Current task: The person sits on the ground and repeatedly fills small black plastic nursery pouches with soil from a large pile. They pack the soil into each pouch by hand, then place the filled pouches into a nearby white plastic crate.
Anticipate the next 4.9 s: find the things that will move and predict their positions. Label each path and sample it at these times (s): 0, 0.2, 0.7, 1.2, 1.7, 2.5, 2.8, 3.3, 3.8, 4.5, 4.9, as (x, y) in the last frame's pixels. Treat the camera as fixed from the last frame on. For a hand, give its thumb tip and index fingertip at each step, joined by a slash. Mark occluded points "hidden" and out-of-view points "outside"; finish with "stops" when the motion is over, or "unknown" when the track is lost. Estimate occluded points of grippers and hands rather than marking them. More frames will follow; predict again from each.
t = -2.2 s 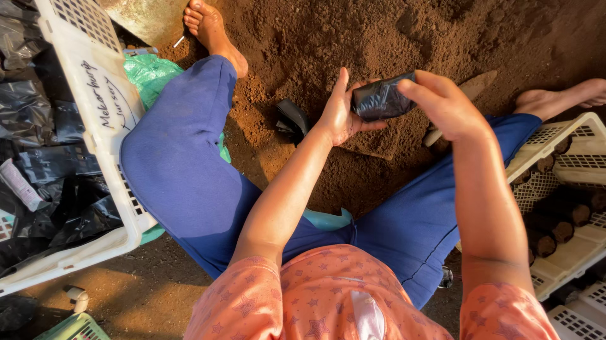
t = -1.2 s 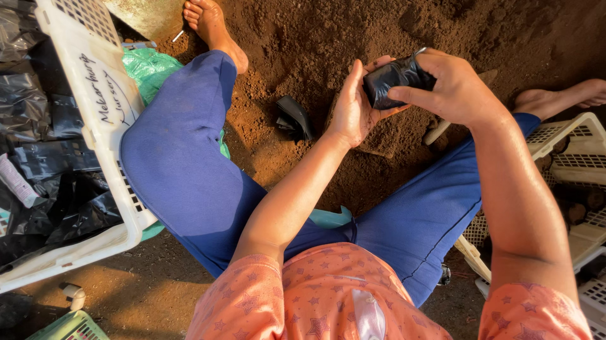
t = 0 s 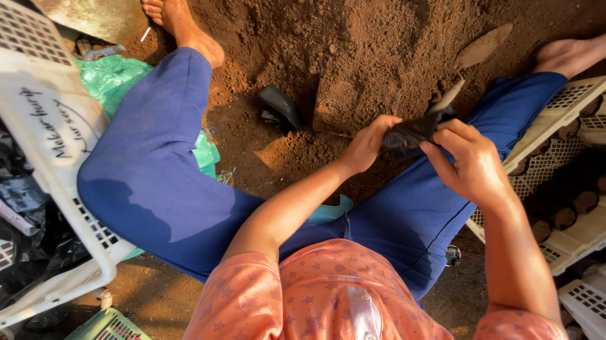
black plastic nursery pouch: (413, 134) (412, 155) (368, 100) (372, 100) (372, 100) (384, 103) (382, 99) (379, 97) (379, 103) (377, 98) (370, 96)
left hand: (386, 124)/(401, 123) (383, 139)/(395, 124) (370, 22)/(379, 27) outside/(361, 4) (390, 73)/(377, 74) (370, 104)/(378, 92) (368, 104)/(378, 94) (366, 107)/(379, 92) (363, 108)/(383, 86) (364, 96)/(358, 73) (358, 100)/(348, 108)
right hand: (422, 146)/(433, 141) (425, 158)/(435, 155) (359, 133)/(357, 125) (424, 28)/(415, 25) (463, 36)/(439, 28) (432, 43)/(425, 50) (421, 56)/(415, 60) (416, 89)/(409, 76) (387, 134)/(396, 122) (392, 130)/(387, 91) (364, 130)/(363, 111)

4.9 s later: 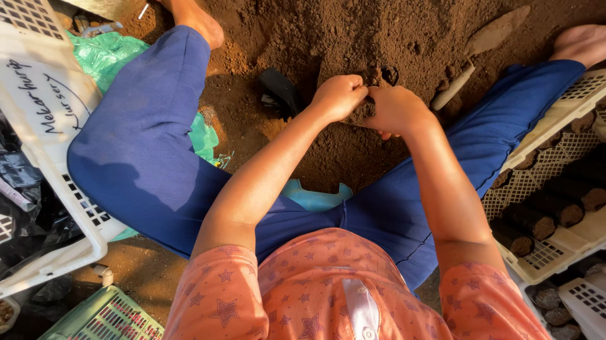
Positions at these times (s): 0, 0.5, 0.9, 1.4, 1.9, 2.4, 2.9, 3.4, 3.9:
black plastic nursery pouch: (377, 85) (375, 85) (374, 88) (375, 90) (368, 96) (369, 93) (373, 100) (357, 101) (363, 105)
left hand: (365, 89)/(354, 97) (371, 103)/(368, 119) (363, 102)/(359, 116) (363, 85)/(354, 90) (353, 94)/(346, 101) (372, 104)/(370, 97) (359, 114)/(363, 99) (344, 95)/(339, 87) (356, 102)/(342, 108)
right hand: (370, 120)/(370, 101) (386, 120)/(383, 96) (372, 118)/(377, 103) (391, 86)/(397, 102) (395, 76)/(399, 95) (418, 29)/(405, 30) (421, 50)/(413, 63) (373, 86)/(386, 100) (380, 93)/(388, 104)

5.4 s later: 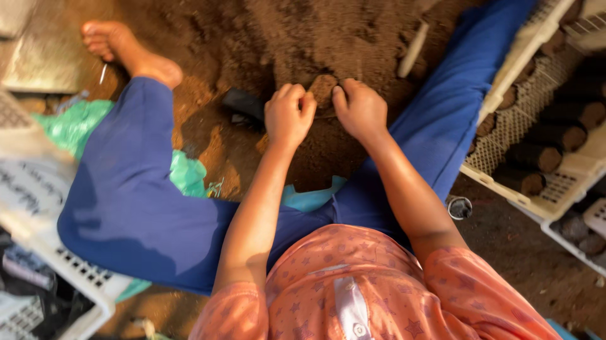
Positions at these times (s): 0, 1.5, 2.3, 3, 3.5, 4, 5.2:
black plastic nursery pouch: (323, 92) (519, 147) (540, 118) outside outside hidden hidden
stack of flat black pouches: (243, 107) (243, 107) (243, 107) (243, 107) (243, 107) (243, 107) (277, 47)
left hand: (310, 93)/(302, 103) (331, 105)/(325, 108) (334, 105)/(330, 105) (330, 105)/(326, 105) (337, 103)/(334, 105) (258, 71)/(245, 59) (249, 39)/(247, 39)
right hand: (336, 89)/(345, 96) (498, 156)/(512, 135) (516, 135)/(544, 112) unknown

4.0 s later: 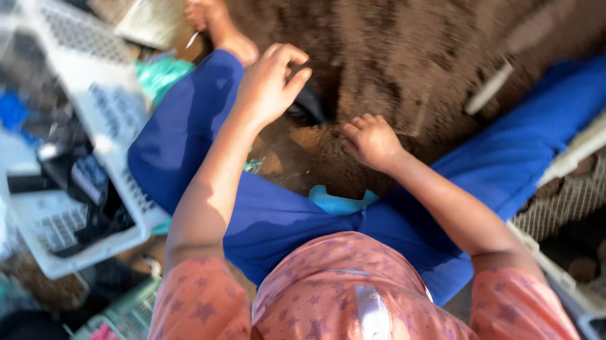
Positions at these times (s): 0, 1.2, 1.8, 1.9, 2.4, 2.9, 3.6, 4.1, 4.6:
stack of flat black pouches: (306, 106) (335, 58) (319, 62) (329, 72) (317, 63) (284, 112) stops
black plastic nursery pouch: hidden hidden hidden hidden (365, 56) (365, 52) (369, 51) (346, 51) (361, 63)
left hand: (308, 73)/(300, 59) (309, 43)/(306, 42) (309, 37)/(306, 33) (320, 43)/(316, 43) (278, 28)/(290, 27) (307, 43)/(331, 39) (335, 56)/(334, 63) (337, 67)/(339, 59) (361, 79)/(353, 73)
right hand: (346, 144)/(342, 128) (343, 63)/(351, 64) (336, 55)/(343, 37) (339, 48)/(337, 43) (364, 47)/(374, 49) (384, 44)/(384, 40) (386, 46)/(404, 36) (364, 62)/(361, 64) (366, 64)/(373, 67)

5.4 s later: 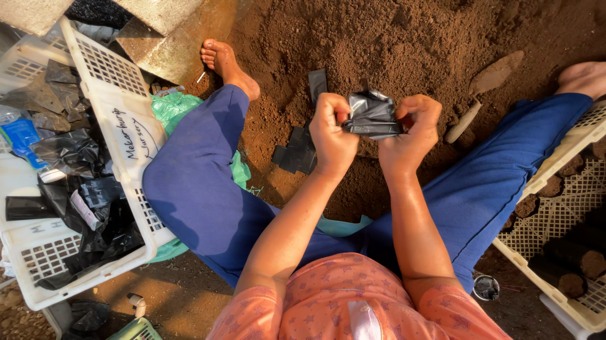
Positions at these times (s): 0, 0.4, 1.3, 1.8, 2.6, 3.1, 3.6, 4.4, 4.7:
black plastic nursery pouch: (372, 114) (367, 112) (374, 105) (364, 111) (375, 125) (373, 119) (374, 72) (394, 69) (379, 100)
left hand: (363, 117)/(346, 108) (356, 117)/(342, 112) (364, 108)/(350, 103) (353, 110)/(338, 123) (358, 129)/(370, 128) (360, 119)/(370, 114) (361, 75)/(370, 68) (373, 85)/(386, 57) (364, 98)/(379, 82)
right hand: (378, 116)/(403, 108) (378, 114)/(394, 124) (381, 112)/(395, 105) (377, 109)/(393, 114) (433, 131)/(428, 133) (458, 86)/(453, 96) (463, 57)/(431, 53) (439, 56)/(443, 32) (369, 127)/(382, 98)

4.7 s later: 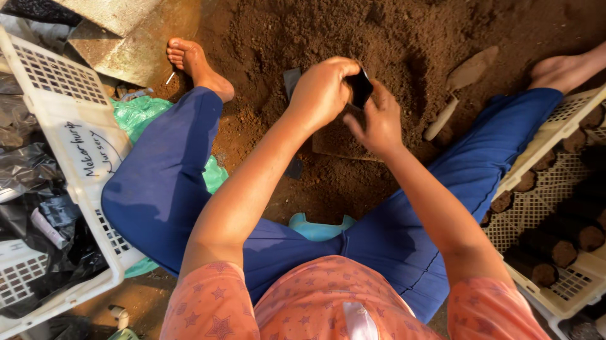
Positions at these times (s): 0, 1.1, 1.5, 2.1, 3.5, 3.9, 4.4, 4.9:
black plastic nursery pouch: (358, 88) (349, 114) (348, 113) (351, 114) (363, 107) (371, 108) (383, 101) (383, 104)
left hand: (341, 85)/(356, 68) (339, 117)/(355, 97) (338, 120)/(354, 94) (343, 120)/(354, 96) (311, 86)/(353, 92) (323, 83)/(375, 106) (342, 86)/(373, 73) (343, 90)/(372, 86)
right hand: (349, 118)/(361, 87) (382, 70)/(379, 78) (355, 124)/(349, 113) (391, 69)/(373, 93) (374, 112)/(369, 110) (382, 129)/(379, 109) (400, 88)/(395, 84) (396, 95)/(392, 93)

